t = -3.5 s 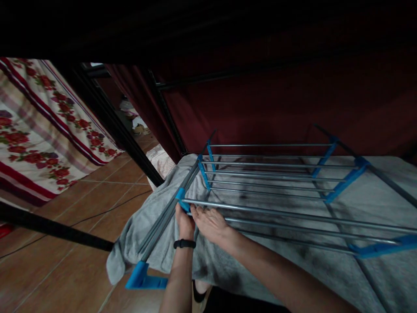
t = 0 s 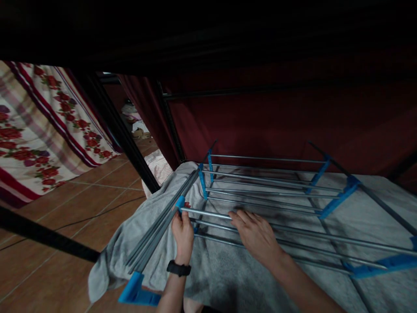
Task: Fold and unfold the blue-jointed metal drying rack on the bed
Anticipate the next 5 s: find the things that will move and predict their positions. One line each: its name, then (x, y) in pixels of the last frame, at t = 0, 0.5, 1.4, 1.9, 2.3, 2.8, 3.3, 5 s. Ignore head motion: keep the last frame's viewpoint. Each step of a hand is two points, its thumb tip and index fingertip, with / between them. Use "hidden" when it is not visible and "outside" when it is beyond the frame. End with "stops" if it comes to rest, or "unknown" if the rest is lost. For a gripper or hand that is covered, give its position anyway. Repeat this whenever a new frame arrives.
metal rack with blue joints: (267, 213) (267, 214) (265, 212) (266, 212) (266, 206) (268, 204) (267, 204) (261, 210)
right hand: (236, 223)/(228, 216) (235, 222)/(228, 217) (230, 218)/(228, 216) (311, 279)/(301, 268) (370, 268)/(388, 259) (374, 257)/(365, 255) (371, 256)/(364, 254) (350, 283)/(353, 271)

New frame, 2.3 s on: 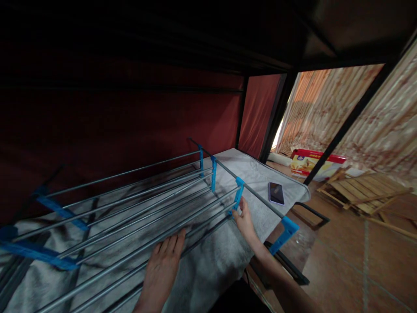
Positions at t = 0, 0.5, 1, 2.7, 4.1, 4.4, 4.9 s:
metal rack with blue joints: (166, 217) (168, 214) (167, 215) (150, 232) (150, 232) (157, 225) (158, 221)
left hand: (173, 249)/(183, 233) (169, 245)/(181, 233) (168, 246)/(181, 232) (176, 283)/(188, 261) (152, 197)/(160, 183) (190, 184)/(194, 178) (190, 178)/(194, 177)
right hand: (236, 211)/(240, 199) (235, 203)/(233, 204) (235, 203)/(233, 204) (230, 230)/(231, 219) unknown

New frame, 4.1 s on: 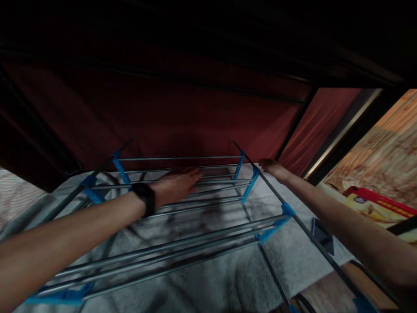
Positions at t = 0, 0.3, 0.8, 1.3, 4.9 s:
metal rack with blue joints: (186, 222) (192, 217) (193, 213) (190, 214) (196, 214)
left hand: (194, 188)/(202, 177) (227, 186)/(231, 182) (229, 180)/(231, 180) (229, 178)/(230, 180) unknown

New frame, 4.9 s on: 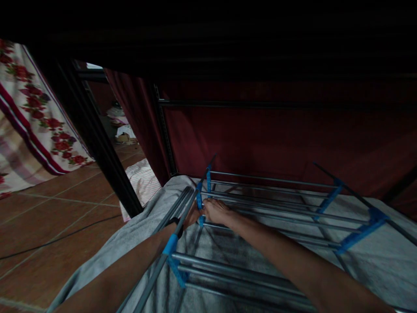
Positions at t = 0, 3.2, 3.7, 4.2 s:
metal rack with blue joints: (267, 239) (276, 236) stops
right hand: (204, 211)/(203, 208) (365, 204)/(352, 210) (365, 205)/(355, 210) (363, 204)/(351, 210)

